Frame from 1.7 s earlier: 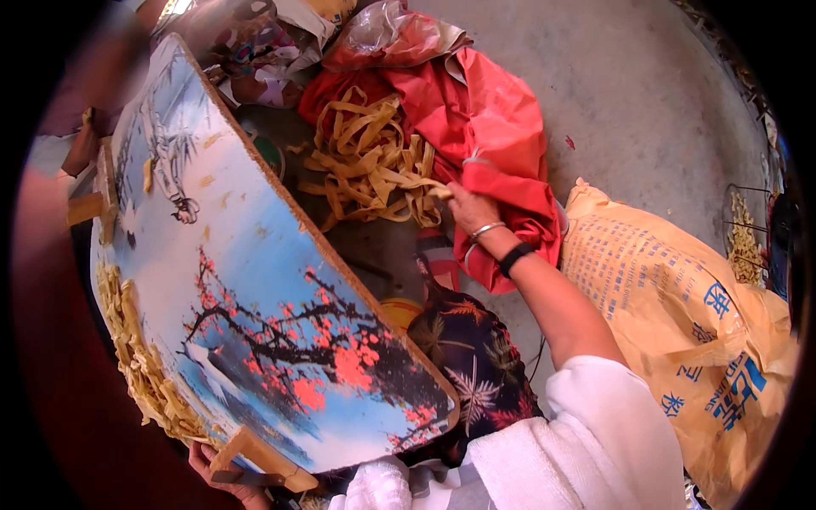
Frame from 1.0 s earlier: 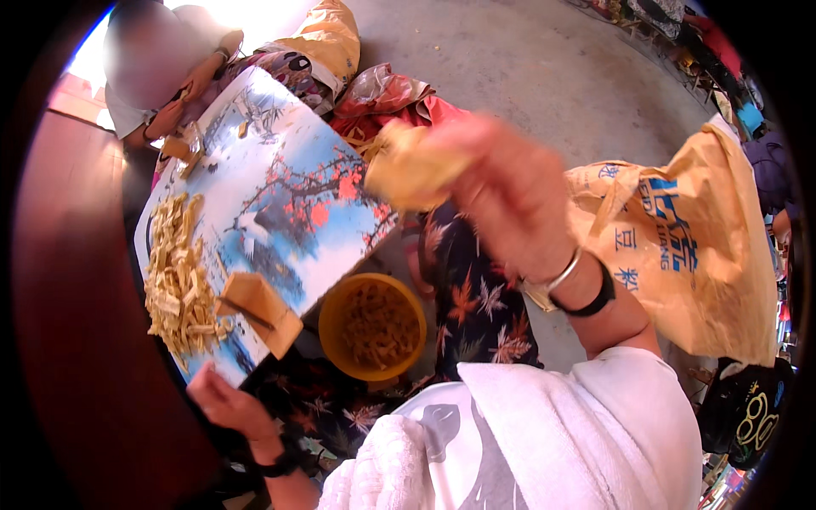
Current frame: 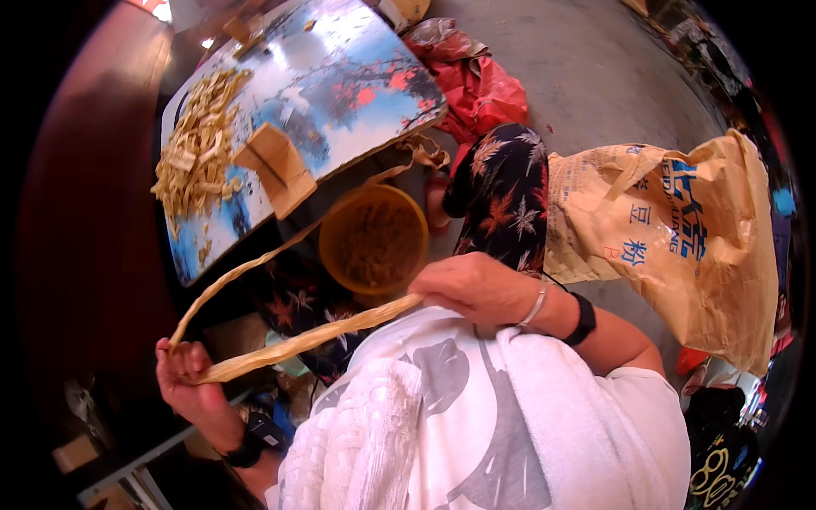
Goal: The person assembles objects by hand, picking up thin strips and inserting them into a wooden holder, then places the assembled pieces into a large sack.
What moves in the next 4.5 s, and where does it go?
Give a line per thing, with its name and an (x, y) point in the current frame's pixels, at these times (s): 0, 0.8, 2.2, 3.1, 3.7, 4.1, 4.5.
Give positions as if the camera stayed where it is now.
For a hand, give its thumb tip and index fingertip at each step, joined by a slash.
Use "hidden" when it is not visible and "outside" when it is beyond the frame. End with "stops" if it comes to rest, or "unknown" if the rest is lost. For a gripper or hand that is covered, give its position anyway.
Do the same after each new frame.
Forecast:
long yellow tofu skin strip: (274, 351) (334, 462) (369, 274) (347, 263) (345, 265) (323, 256) (340, 233)
left hand: (161, 352)/(167, 340) outside (364, 271)/(364, 257) (339, 263)/(336, 255) (327, 263)/(329, 264) (335, 263)/(341, 250) (333, 267)/(346, 268)
right hand: (426, 305)/(421, 295) (506, 281)/(506, 288) (360, 259)/(360, 257) (347, 253)/(342, 264) (358, 266)/(364, 262) (346, 263)/(354, 252) (329, 255)/(332, 248)

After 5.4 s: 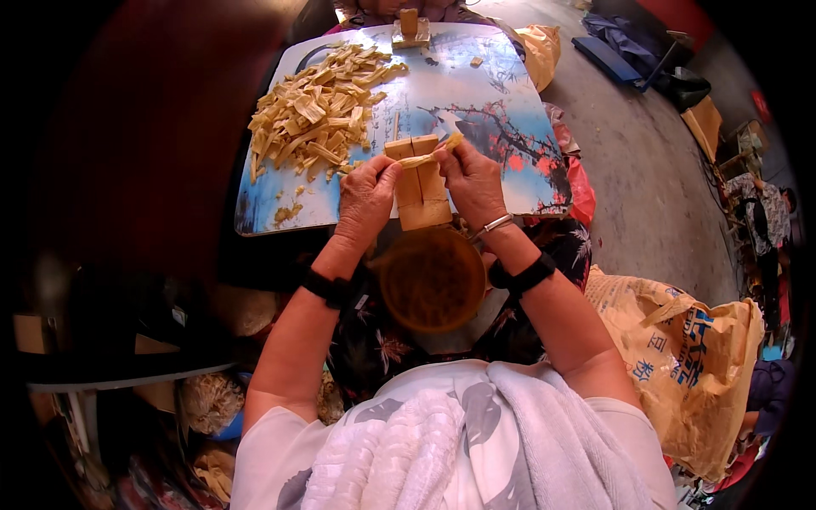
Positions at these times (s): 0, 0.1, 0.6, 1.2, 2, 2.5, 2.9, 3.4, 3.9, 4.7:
long yellow tofu skin strip: (418, 159) (419, 159) (387, 226) (422, 318) (430, 288) (434, 295) (424, 285) (412, 275) (436, 286) (420, 175)
left hand: (396, 165)/(394, 171) (397, 164)/(395, 169) (386, 216)/(391, 211) (426, 290)/(436, 291) (422, 290)/(434, 270) (424, 286)/(431, 273) (413, 278)/(408, 281) (419, 282)/(424, 274) (426, 293)/(429, 305) (399, 182)/(397, 188)
right hand: (439, 152)/(442, 154) (437, 154)/(441, 155) (449, 227)/(451, 222) (426, 327)/(424, 318) (435, 286)/(433, 289) (448, 280)/(432, 282) (439, 283)/(439, 287) (434, 288)/(442, 282) (433, 276)/(435, 279) (444, 161)/(448, 171)

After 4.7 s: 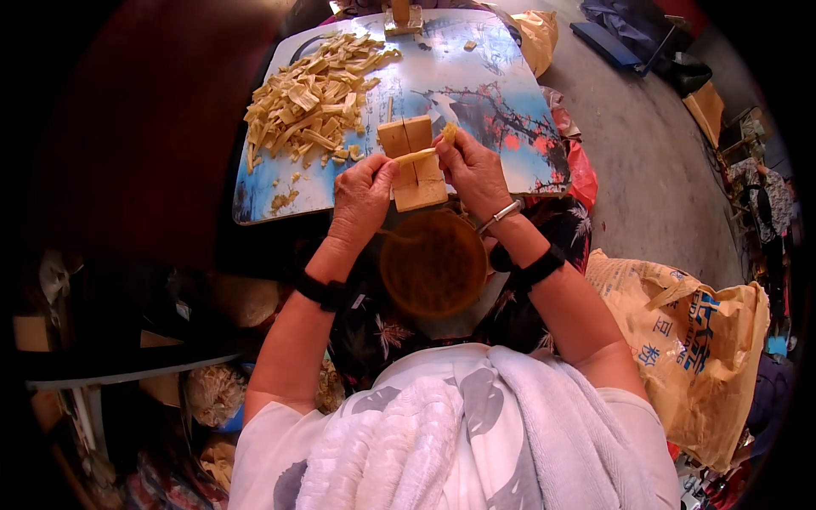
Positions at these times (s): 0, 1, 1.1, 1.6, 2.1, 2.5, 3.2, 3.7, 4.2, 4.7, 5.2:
long yellow tofu skin strip: (414, 157) (431, 244) (427, 260) (438, 289) (420, 279) (417, 279) (416, 270) (434, 261) (419, 268) (408, 150) (374, 170)
left hand: (393, 165)/(392, 172) (421, 253)/(418, 243) (415, 265)/(418, 264) (419, 289)/(430, 281) (411, 280)/(420, 266) (408, 280)/(413, 267) (389, 261)/(388, 259) (421, 278)/(428, 273) (402, 277)/(404, 284) (388, 158)/(388, 168) (366, 158)/(374, 160)
right hand: (438, 143)/(442, 152) (425, 250)/(420, 229) (426, 260)/(422, 246) (442, 278)/(440, 275) (421, 282)/(420, 279) (426, 280)/(421, 267) (440, 285)/(445, 271) (420, 280)/(424, 267) (434, 254)/(438, 251) (436, 137)/(435, 142) (442, 160)/(448, 152)

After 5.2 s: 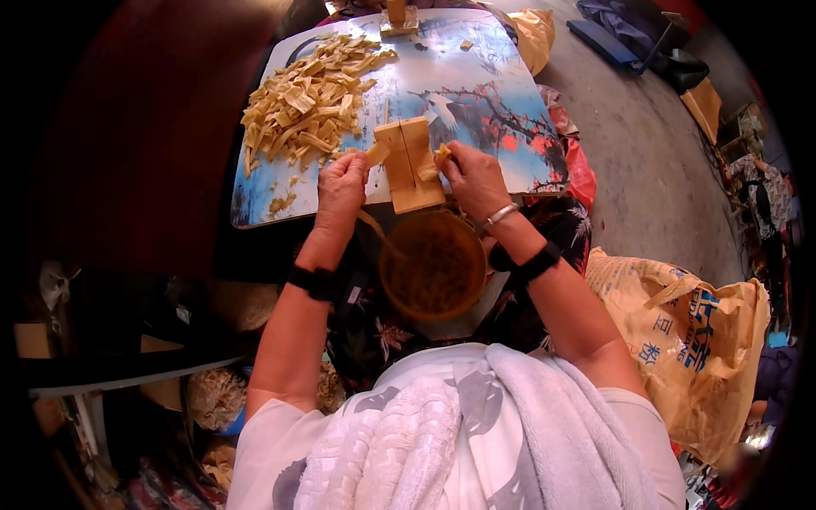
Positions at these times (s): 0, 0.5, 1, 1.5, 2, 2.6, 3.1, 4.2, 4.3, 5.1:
long yellow tofu skin strip: (371, 172) (435, 232) (435, 290) (425, 283) (423, 270) (419, 254) (443, 253) (377, 233) (375, 246) (424, 288)
left hand: (363, 161)/(371, 162) (418, 250)/(416, 245) (416, 290)/(426, 281) (413, 277)/(423, 257) (411, 275)/(411, 271) (409, 268)/(409, 257) (421, 279)/(430, 280) (383, 151)/(384, 157) (379, 152)/(381, 158) (408, 270)/(417, 276)
right hand: (439, 161)/(445, 153) (429, 241)/(428, 228) (439, 285)/(436, 275) (428, 271)/(428, 271) (432, 264)/(423, 271) (438, 273)/(442, 273) (426, 270)/(432, 256) (427, 143)/(434, 142) (428, 145)/(436, 143) (423, 287)/(421, 281)

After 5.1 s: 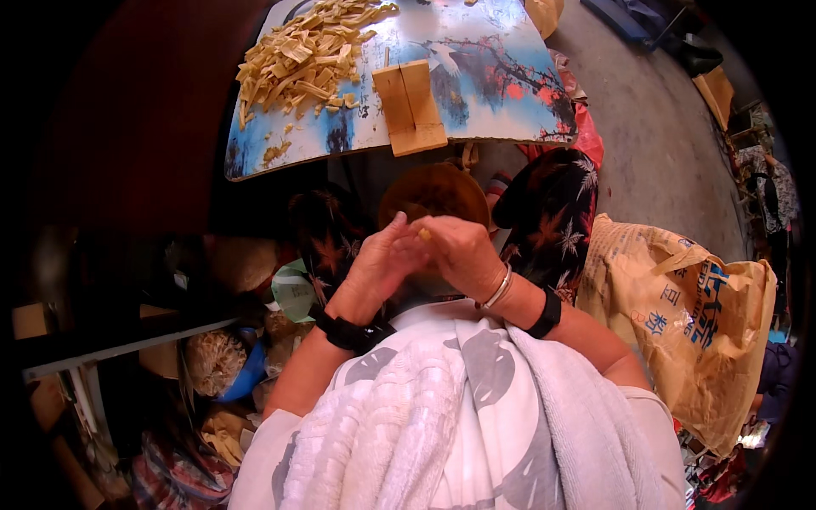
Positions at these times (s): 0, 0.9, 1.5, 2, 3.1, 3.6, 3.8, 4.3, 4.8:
long yellow tofu skin strip: (425, 236) (418, 226) (426, 217) (452, 208) (412, 223) (433, 207) (441, 199) (423, 219) (406, 96)
left hand: (408, 218)/(418, 225) (409, 224)/(418, 213) (405, 216)/(405, 214) (353, 204)/(355, 206) (395, 212)/(396, 209) (424, 232)/(428, 223) (423, 230)/(426, 229) (405, 234)/(410, 235) (386, 100)/(384, 106)
right hand: (424, 234)/(422, 227) (425, 224)/(423, 230) (433, 209)/(422, 220) (456, 203)/(453, 211) (434, 245)/(438, 237) (429, 211)/(435, 210) (427, 210)/(433, 209) (434, 192)/(437, 196) (433, 83)/(433, 88)

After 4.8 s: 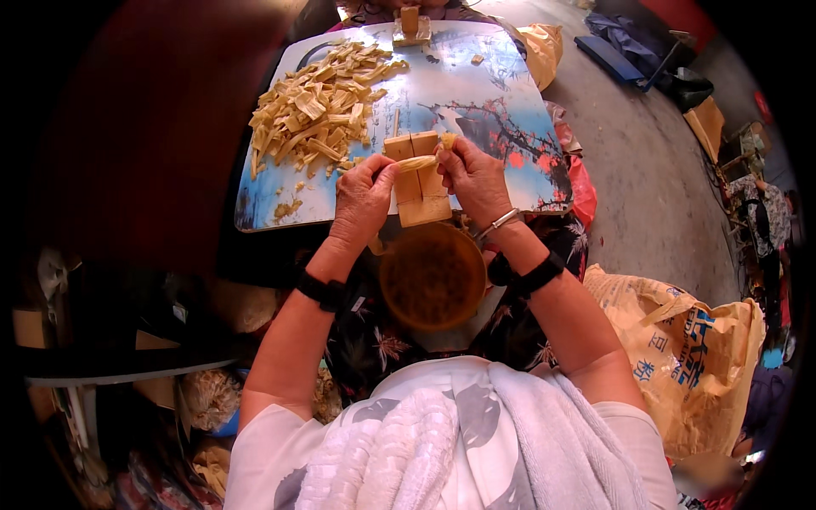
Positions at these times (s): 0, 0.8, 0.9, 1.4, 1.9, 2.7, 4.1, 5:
long yellow tofu skin strip: (414, 163) (436, 232) (438, 240) (416, 295) (420, 283) (432, 299) (421, 288) (421, 280)
left hand: (395, 167)/(392, 172) (429, 244)/(428, 235) (421, 255)/(421, 253) (414, 281)/(425, 281) (424, 281)/(436, 273) (434, 301)/(438, 297) (419, 287)/(420, 279) (413, 282)/(418, 274)
right hand: (440, 153)/(440, 157) (427, 242)/(434, 228) (430, 248)/(431, 239) (430, 342)/(427, 333) (454, 276)/(444, 274) (435, 300)/(440, 295) (430, 288)/(432, 286) (438, 304)/(444, 301)

